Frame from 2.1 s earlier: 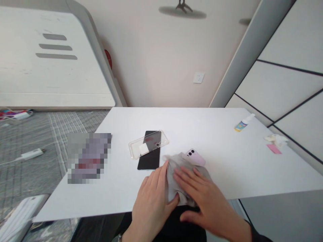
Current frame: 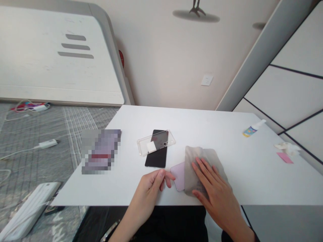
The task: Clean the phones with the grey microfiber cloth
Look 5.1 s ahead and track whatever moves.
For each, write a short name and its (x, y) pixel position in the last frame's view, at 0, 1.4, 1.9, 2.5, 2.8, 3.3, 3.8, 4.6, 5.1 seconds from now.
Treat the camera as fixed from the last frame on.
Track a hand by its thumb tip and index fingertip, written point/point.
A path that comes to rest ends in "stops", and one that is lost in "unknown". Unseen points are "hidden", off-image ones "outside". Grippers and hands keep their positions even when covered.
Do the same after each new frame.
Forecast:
grey microfiber cloth: (204, 170) (203, 172) (199, 171) (182, 179) (183, 177) (199, 162) (188, 171) (197, 163) (181, 176)
lilac smartphone: (181, 175) (182, 175) (185, 175) (185, 174) (184, 174) (184, 174) (174, 185) (183, 175) hidden
left hand: (166, 169)/(175, 181) (179, 188)/(173, 167) (175, 186)/(180, 175) (169, 188)/(180, 183) (169, 188)/(180, 182) (174, 184)/(180, 175) (171, 185)/(180, 173) (173, 184)/(180, 174) (170, 186)/(179, 179)
right hand: (191, 188)/(194, 163) (196, 187)/(193, 166) (200, 183)/(200, 161) (179, 203)/(178, 172) (177, 203)/(179, 168) (186, 184)/(189, 157) (180, 198)/(183, 164) (185, 185)/(186, 159) (173, 203)/(176, 166)

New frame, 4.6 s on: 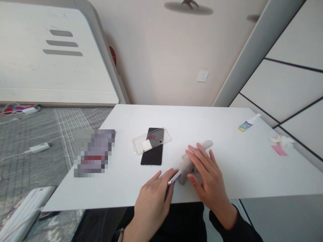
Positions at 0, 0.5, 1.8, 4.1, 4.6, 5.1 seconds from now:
grey microfiber cloth: (192, 161) (177, 175) (182, 171) (183, 181) (183, 186) (180, 187)
lilac smartphone: (179, 173) hidden (171, 182) hidden hidden hidden
left hand: (169, 183)/(176, 173) (166, 186)/(175, 177) (167, 186)/(176, 178) (180, 185)/(184, 193) (180, 190)/(184, 194) (181, 186)/(185, 193)
right hand: (180, 184)/(181, 157) (169, 202)/(171, 165) (175, 191)/(175, 162) (177, 200)/(174, 172) (181, 222)/(177, 169) (176, 222)/(174, 170)

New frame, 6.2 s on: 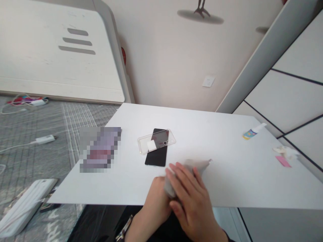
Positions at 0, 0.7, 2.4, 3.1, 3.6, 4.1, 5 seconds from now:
grey microfiber cloth: (186, 175) (192, 178) hidden hidden (190, 197) (207, 188) (196, 175)
lilac smartphone: hidden hidden hidden hidden (179, 175) (198, 187) (183, 182)
left hand: (177, 185)/(183, 190) (181, 190)/(181, 196) unknown
right hand: (169, 200)/(170, 169) (182, 199)/(179, 172) unknown

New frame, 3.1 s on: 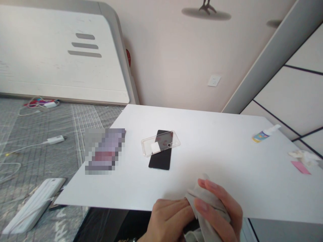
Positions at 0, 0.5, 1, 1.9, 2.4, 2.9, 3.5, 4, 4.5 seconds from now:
grey microfiber cloth: hidden (197, 208) (215, 197) (203, 180) (201, 181) (191, 184) (200, 175) (187, 190) (197, 186)
lilac smartphone: hidden (185, 181) (205, 195) (189, 187) (185, 188) (185, 186) (184, 188) (194, 177) (179, 193)

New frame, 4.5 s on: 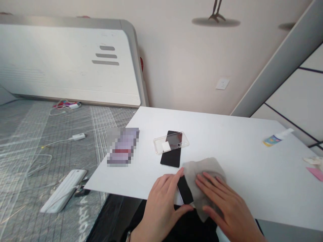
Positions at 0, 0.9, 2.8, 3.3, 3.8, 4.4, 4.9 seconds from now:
grey microfiber cloth: (205, 183) (205, 180) hidden hidden (234, 187) (218, 177) (209, 181)
lilac smartphone: (188, 188) hidden (213, 174) (202, 180) (208, 176) (196, 180) (209, 171)
left hand: (184, 207)/(182, 171) (193, 211)/(188, 173) (179, 187)/(187, 168) (183, 184)/(188, 170) (194, 186)/(196, 171) (191, 193)/(192, 169) (191, 195)/(192, 169)
right hand: (195, 208)/(192, 181) (191, 223)/(194, 186) unknown

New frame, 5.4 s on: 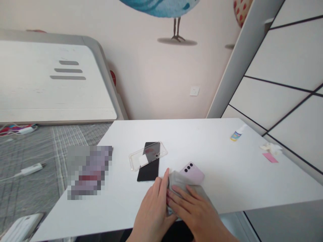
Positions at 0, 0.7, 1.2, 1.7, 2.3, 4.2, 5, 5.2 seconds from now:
grey microfiber cloth: (186, 193) (189, 183) (196, 175) (193, 175) (194, 180) (183, 190) hidden hidden
lilac smartphone: (189, 178) (178, 195) (183, 188) (180, 188) (179, 191) (194, 177) (178, 192) (181, 191)
left hand: (170, 208)/(167, 170) (186, 222)/(170, 172) (185, 219)/(170, 172) (176, 210)/(168, 172) (172, 209)/(167, 172) (182, 225)/(170, 173) (163, 197)/(172, 172) (172, 208)/(170, 172)
right hand: (177, 222)/(173, 184) (182, 218)/(177, 184) (183, 203)/(182, 175) (176, 214)/(178, 176) (175, 214)/(177, 175) (177, 221)/(173, 192) unknown

